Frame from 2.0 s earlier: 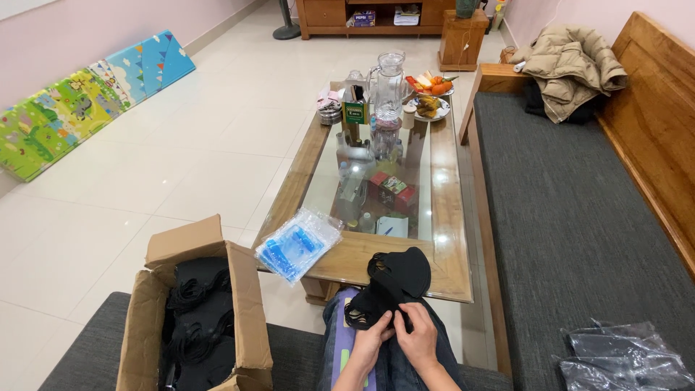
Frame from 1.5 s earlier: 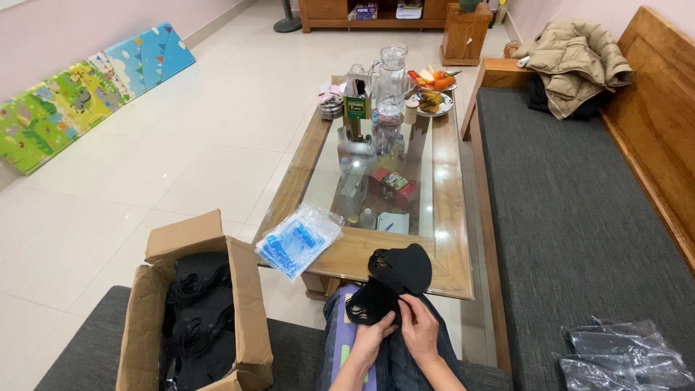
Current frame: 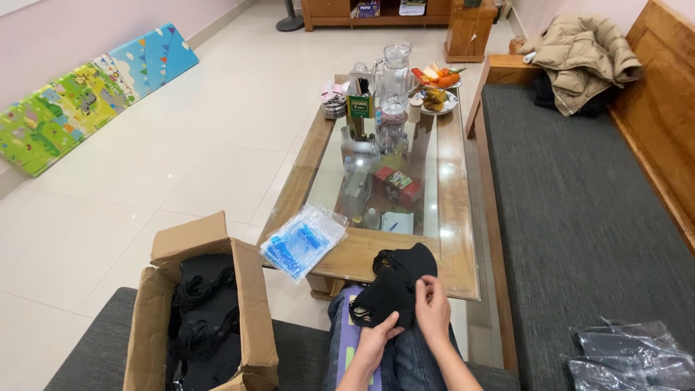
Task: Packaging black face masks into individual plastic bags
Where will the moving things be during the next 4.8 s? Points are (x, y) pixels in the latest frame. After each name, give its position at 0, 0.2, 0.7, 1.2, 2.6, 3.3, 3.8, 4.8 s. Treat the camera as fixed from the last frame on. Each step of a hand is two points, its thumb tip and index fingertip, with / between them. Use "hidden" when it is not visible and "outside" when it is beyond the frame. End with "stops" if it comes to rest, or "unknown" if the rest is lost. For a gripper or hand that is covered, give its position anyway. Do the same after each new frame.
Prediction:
black face mask: hidden hidden hidden hidden (391, 293) (391, 292) (395, 272) (414, 266)
right hand: (420, 282)/(421, 280) (401, 305)/(407, 289) (399, 311)/(407, 287) (401, 312)/(404, 292) (403, 310)/(404, 304) (405, 313)/(406, 308) (411, 284)/(413, 281) (426, 278)/(435, 273)

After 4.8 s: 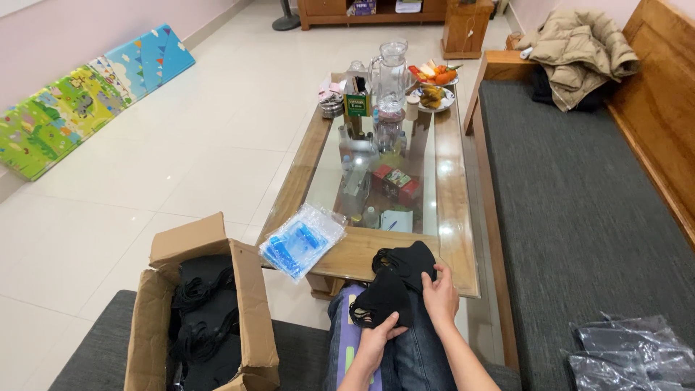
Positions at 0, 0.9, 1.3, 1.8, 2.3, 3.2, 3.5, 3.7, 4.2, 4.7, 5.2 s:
right hand: (425, 274)/(433, 269) (403, 304)/(407, 283) (404, 306)/(408, 286) (404, 306)/(407, 286) (405, 306)/(407, 288) (406, 305)/(408, 292) (406, 304)/(408, 290) (405, 305)/(407, 290) (404, 306)/(407, 288) (405, 304)/(407, 293) (405, 305)/(409, 302)

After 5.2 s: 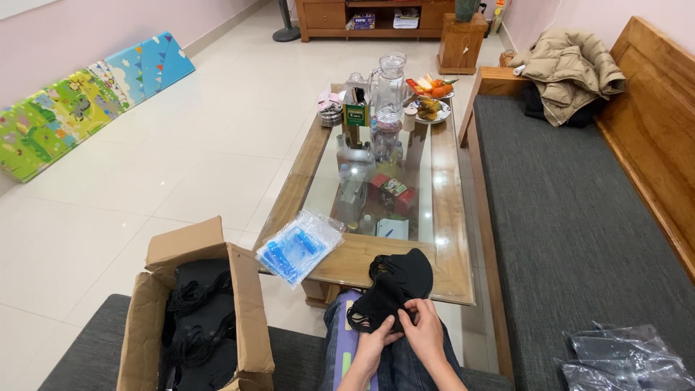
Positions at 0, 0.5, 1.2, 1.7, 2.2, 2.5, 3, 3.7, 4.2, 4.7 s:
black face mask: (387, 296) (387, 295) (408, 267) stops
right hand: (401, 311)/(404, 309) (402, 311)/(404, 312) (420, 278)/(424, 278) (418, 281)/(424, 274) (395, 311)/(402, 291) (395, 314)/(402, 290) (397, 310)/(402, 289) (397, 315)/(403, 293) (399, 312)/(403, 309) (395, 308)/(400, 314)

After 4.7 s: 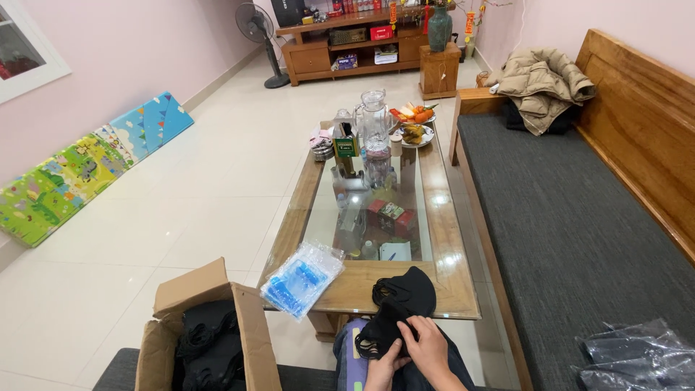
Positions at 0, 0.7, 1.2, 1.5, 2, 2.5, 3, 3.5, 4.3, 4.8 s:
black face mask: (392, 318) (387, 320) (410, 283) stops
right hand: (400, 324)/(406, 329) (403, 320)/(401, 314) (423, 291)/(430, 303) (424, 294)/(431, 293) (413, 318)/(410, 318) (414, 319)/(409, 320) (415, 319)/(410, 321) (415, 318)/(410, 321) (405, 315)/(406, 295) (401, 317)/(400, 295)

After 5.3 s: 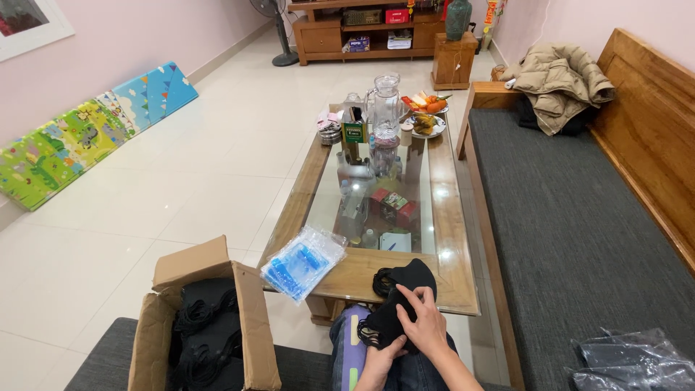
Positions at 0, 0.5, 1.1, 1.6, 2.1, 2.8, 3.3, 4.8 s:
black face mask: hidden (394, 309) (393, 310) (408, 275) (411, 279) stops
left hand: (404, 336)/(395, 321) (405, 335)/(398, 322) (402, 334)/(395, 320) (396, 332)/(383, 318) (392, 330)/(385, 319) (399, 332)/(389, 318) (405, 338)/(394, 320) (403, 336)/(394, 321)
right hand: (399, 306)/(398, 285) (401, 311)/(403, 304) (409, 319)/(408, 313) (421, 286)/(422, 288) (425, 289)/(432, 286) (407, 314)/(408, 298) (403, 308)/(404, 288) (403, 319)/(406, 310)

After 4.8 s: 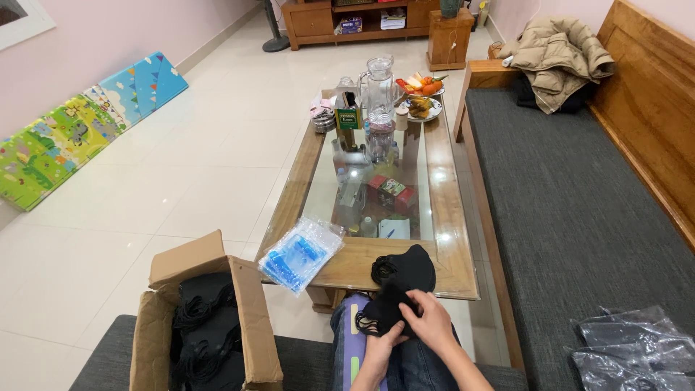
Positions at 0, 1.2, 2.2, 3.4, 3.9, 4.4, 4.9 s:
black face mask: (393, 300) (411, 267) stops
right hand: (402, 306)/(405, 297) (423, 276)/(430, 270) (408, 307)/(409, 294) (408, 303)/(410, 286) (401, 298)/(398, 284) (401, 295)/(397, 292) (408, 320)/(411, 310)

